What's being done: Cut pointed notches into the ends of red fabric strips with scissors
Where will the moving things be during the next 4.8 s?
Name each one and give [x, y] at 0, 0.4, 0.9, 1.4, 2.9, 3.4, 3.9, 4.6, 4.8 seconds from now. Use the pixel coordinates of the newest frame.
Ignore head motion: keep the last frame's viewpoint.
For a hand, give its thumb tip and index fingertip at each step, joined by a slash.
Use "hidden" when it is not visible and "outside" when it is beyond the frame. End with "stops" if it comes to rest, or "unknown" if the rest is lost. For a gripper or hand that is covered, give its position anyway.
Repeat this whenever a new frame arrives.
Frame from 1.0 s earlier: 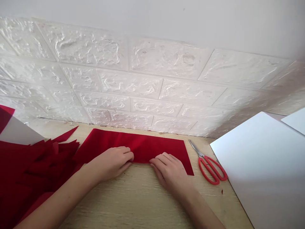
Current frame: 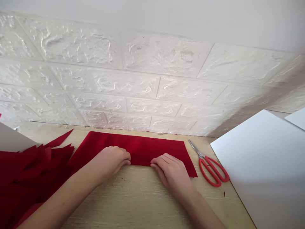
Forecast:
left hand: [128, 160]/[127, 168] [128, 160]/[127, 169] [129, 157]/[128, 166] [130, 156]/[129, 164] [80, 152]/[85, 159] [82, 151]/[88, 154] [90, 140]/[92, 145] [90, 137]/[88, 141] [94, 134]/[91, 139]
right hand: [152, 162]/[152, 166] [156, 165]/[155, 167] [161, 161]/[159, 163] [162, 159]/[160, 164] [188, 166]/[182, 167] [189, 164]/[190, 174] [184, 154]/[181, 157] [184, 151]/[184, 154] [184, 149]/[184, 152]

